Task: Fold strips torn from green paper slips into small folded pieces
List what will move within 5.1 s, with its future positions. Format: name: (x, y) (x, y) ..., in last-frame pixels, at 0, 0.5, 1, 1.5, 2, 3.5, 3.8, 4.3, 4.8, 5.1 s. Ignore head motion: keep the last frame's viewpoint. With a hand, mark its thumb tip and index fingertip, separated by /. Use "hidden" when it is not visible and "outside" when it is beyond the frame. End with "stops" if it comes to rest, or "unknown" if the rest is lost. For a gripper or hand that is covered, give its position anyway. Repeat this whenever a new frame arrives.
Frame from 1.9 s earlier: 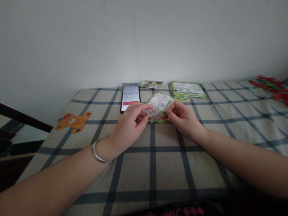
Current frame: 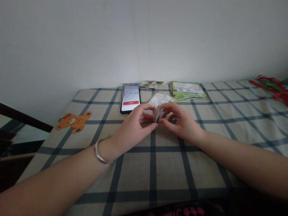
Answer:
small folded green and white paper piece: (158, 115) (156, 118) (156, 121) (156, 124) (155, 125) (155, 128) stops
left hand: (157, 124)/(155, 110) (154, 122)/(156, 110) (151, 123)/(156, 114) (151, 125)/(154, 118) (150, 124)/(151, 121) (149, 125)/(151, 128) (149, 127)/(152, 129) stops
right hand: (160, 121)/(158, 111) (161, 121)/(157, 112) (164, 122)/(157, 115) (166, 124)/(158, 118) (162, 125)/(158, 121) (164, 130)/(156, 129) (165, 132)/(156, 131) (165, 131)/(157, 132) (165, 132)/(158, 131) (164, 129)/(159, 129)

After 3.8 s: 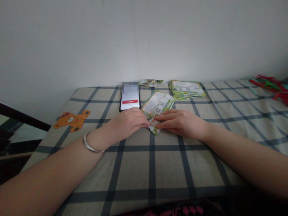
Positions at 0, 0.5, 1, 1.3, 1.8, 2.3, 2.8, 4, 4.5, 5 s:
left hand: (148, 125)/(151, 127) (148, 125)/(149, 127) (148, 126)/(150, 126) (149, 126)/(149, 127) (149, 126)/(151, 126) (149, 126)/(151, 125) (147, 127)/(146, 129) (147, 129)/(145, 130) stops
right hand: (164, 130)/(155, 129) (164, 129)/(156, 130) (164, 130)/(157, 129) (163, 127)/(158, 127) (163, 129)/(156, 122) (163, 127)/(159, 126) (166, 128)/(163, 129) (160, 130)/(159, 129) (161, 127)/(159, 124) (161, 127)/(159, 125)

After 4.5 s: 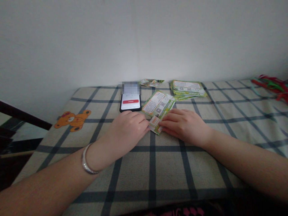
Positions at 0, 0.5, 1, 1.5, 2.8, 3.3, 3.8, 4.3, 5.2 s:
right hand: (162, 129)/(160, 125) (163, 129)/(160, 126) (163, 128)/(162, 126) (163, 127)/(162, 128) (163, 123)/(170, 127) (163, 122)/(169, 125) (162, 121)/(168, 125) (161, 123)/(165, 124) (160, 124)/(163, 126)

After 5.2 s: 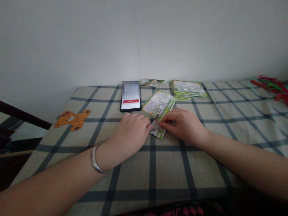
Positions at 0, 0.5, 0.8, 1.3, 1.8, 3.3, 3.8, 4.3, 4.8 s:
left hand: (152, 126)/(146, 129) (153, 125)/(146, 128) (153, 125)/(146, 128) (153, 127)/(149, 124) (151, 129)/(151, 127) (147, 131)/(150, 133) (143, 129)/(150, 136) (146, 130)/(149, 130) (151, 129)/(156, 122)
right hand: (161, 124)/(164, 126) (162, 124)/(159, 124) (159, 125)/(161, 127) (159, 126)/(160, 127) (162, 125)/(160, 125) (167, 129)/(164, 131) (170, 129)/(166, 132) (171, 127)/(166, 130) (166, 127)/(162, 126)

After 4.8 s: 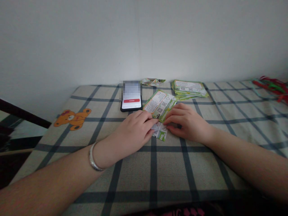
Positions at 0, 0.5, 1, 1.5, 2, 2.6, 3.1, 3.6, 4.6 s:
small folded green and white paper piece: (159, 131) (159, 130) (158, 132) (160, 123) (160, 129) (160, 133) (160, 132) (160, 132) (159, 126)
left hand: (153, 129)/(157, 122) (154, 132)/(155, 122) (153, 124)/(153, 124) (152, 122)/(155, 124) (152, 129)/(153, 131) (153, 130)/(154, 132) (155, 138)/(155, 132) (153, 135)/(152, 132) (153, 129)/(149, 132)
right hand: (168, 127)/(164, 126) (168, 126)/(164, 124) (168, 126)/(166, 126) (171, 125)/(170, 126) (169, 134)/(165, 129) (167, 138)/(160, 129) (162, 140)/(161, 126) (167, 144)/(162, 129) (169, 130)/(172, 132)

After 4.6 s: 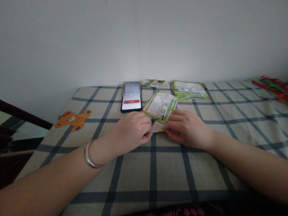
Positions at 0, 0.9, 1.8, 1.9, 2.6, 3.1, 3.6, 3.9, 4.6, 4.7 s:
left hand: (151, 130)/(147, 132) (154, 128)/(149, 132) (151, 129)/(148, 130) (151, 129)/(147, 130) (151, 130)/(148, 128) (150, 128)/(147, 128) (153, 130)/(154, 128) (151, 131)/(154, 130) (150, 133)/(153, 132) (151, 133)/(153, 133)
right hand: (167, 130)/(170, 133) (163, 127)/(165, 129) (162, 125)/(162, 127) (162, 126)/(162, 127) (163, 125)/(161, 126) (161, 126)/(161, 128) (161, 126)/(161, 127) (163, 130)/(162, 130) (167, 132)/(163, 133) (167, 132)/(162, 133)

